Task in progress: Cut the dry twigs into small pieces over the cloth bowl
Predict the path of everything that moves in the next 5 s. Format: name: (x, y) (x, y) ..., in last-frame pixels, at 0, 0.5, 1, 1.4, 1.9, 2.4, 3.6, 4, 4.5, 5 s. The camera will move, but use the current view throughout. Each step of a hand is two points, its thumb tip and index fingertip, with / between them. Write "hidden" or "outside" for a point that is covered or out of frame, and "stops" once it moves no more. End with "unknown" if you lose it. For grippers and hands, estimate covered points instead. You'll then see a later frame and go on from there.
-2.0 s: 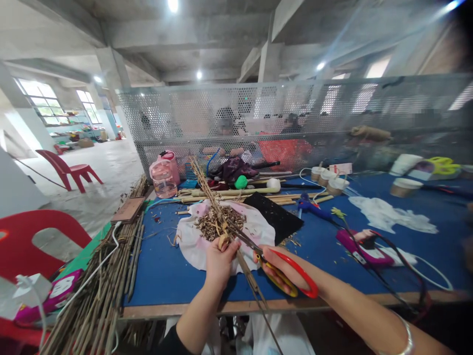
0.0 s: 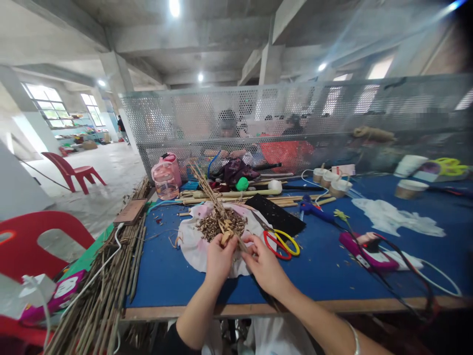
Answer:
left hand: (237, 235)/(232, 242) (224, 229)/(224, 232) (230, 235)/(229, 238) (231, 238)/(230, 238) (225, 234)/(220, 235) (207, 230)/(209, 217) (209, 228)/(211, 220) (213, 233)/(216, 227) (221, 229)/(215, 225) (215, 235)/(220, 226)
right hand: (240, 254)/(241, 243) (247, 249)/(239, 248) (239, 252)/(240, 261) (240, 255)/(238, 247) (252, 253)/(249, 266) (246, 266)/(255, 280) (251, 252)/(238, 263) (235, 251)/(236, 260) (229, 246)/(235, 244) (231, 240)/(237, 246)

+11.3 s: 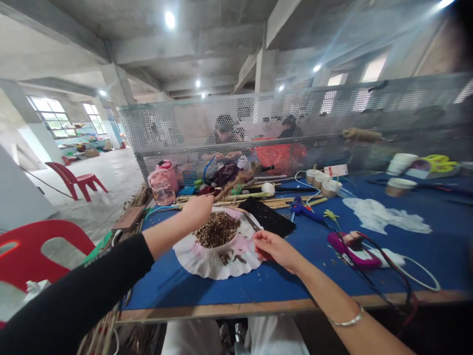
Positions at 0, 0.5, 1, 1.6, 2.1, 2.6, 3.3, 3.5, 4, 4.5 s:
red and yellow handled scissors: (254, 225) (254, 225) (261, 236) (283, 249) (245, 239) (243, 240) (242, 236) (238, 233) (238, 238) (235, 228)
bundle of dry twigs: (214, 200) (214, 217) (209, 218) (208, 217) (207, 223) (210, 229) stops
left hand: (209, 204)/(213, 203) (210, 223)/(205, 210) (196, 227)/(198, 227) (200, 223)/(200, 225) (202, 229)/(204, 230) (201, 231)/(203, 234) (199, 221)/(203, 222) (201, 222)/(206, 222) (197, 224)/(201, 223) (201, 227)/(206, 227)
right hand: (254, 239)/(256, 242) (254, 239)/(257, 242) (263, 242)/(265, 237) (276, 255)/(274, 249) (238, 221)/(237, 237) (230, 221)/(231, 239) (236, 215)/(234, 238) (233, 212)/(230, 235) (230, 218)/(227, 240) (230, 208)/(226, 232)

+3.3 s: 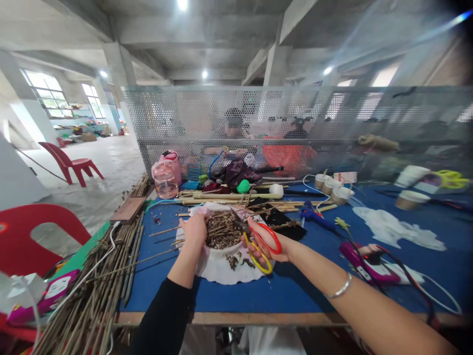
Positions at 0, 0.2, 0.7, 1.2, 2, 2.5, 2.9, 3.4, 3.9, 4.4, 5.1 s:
red and yellow handled scissors: (255, 240) (251, 236) (252, 242) (248, 230) (249, 239) (248, 238) (252, 242) (248, 240) (251, 241) (269, 248) (272, 251)
left hand: (204, 219)/(208, 220) (208, 220)/(212, 220) (203, 222)/(206, 220) (208, 226)/(213, 226) (204, 223)/(210, 225) (206, 222)/(211, 224) (204, 222)/(211, 223) (207, 221)/(212, 223) (204, 219)/(210, 219) (211, 230)/(210, 231) (208, 226)/(210, 226)
right hand: (248, 216)/(245, 241) (245, 213)/(240, 237) (243, 219)/(237, 243) (242, 208)/(237, 234) (236, 220)/(237, 237) (236, 217)/(235, 237) (238, 220)/(239, 239) (238, 218)/(235, 237) (241, 218)/(237, 237) (258, 224)/(251, 244) (259, 225)/(252, 248)

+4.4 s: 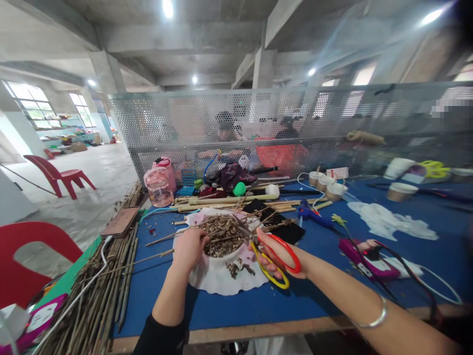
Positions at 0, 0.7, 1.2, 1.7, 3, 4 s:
red and yellow handled scissors: (269, 254) (272, 257) (257, 251) (250, 247) (252, 253) (273, 253)
left hand: (208, 238)/(207, 240) (205, 234)/(207, 234) (209, 235)/(211, 235) (209, 235)/(209, 236) (205, 237)/(208, 239) (221, 246)/(231, 239)
right hand: (256, 229)/(250, 250) (257, 230)/(252, 255) (244, 225)/(243, 249) (237, 227)/(238, 246) (237, 231)/(239, 251) (260, 231)/(254, 247)

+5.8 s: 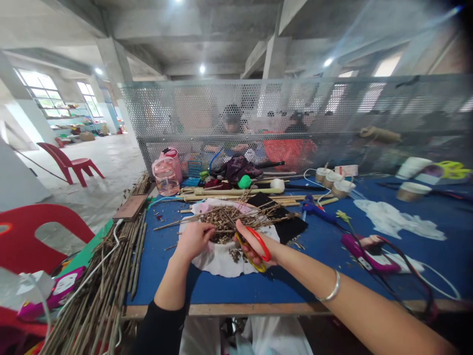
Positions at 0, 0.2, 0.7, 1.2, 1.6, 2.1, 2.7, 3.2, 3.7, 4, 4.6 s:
red and yellow handled scissors: (250, 245) (249, 246) (280, 252) (302, 260) stops
bundle of dry twigs: (225, 223) (224, 224) (225, 225) (239, 222) stops
left hand: (212, 231)/(216, 233) (211, 232)/(212, 238) (206, 220)/(208, 210) (215, 202)/(216, 203) (222, 198)/(225, 200) (244, 203)/(249, 205) (231, 191)/(230, 194) (195, 208)/(191, 213) (253, 205)/(250, 199) (264, 211)/(258, 211) (220, 201)/(217, 203)
right hand: (236, 221)/(235, 241) (234, 224)/(236, 244) (275, 232)/(261, 243) (305, 242)/(282, 243) (303, 241)/(281, 243) (302, 241)/(280, 242) stops

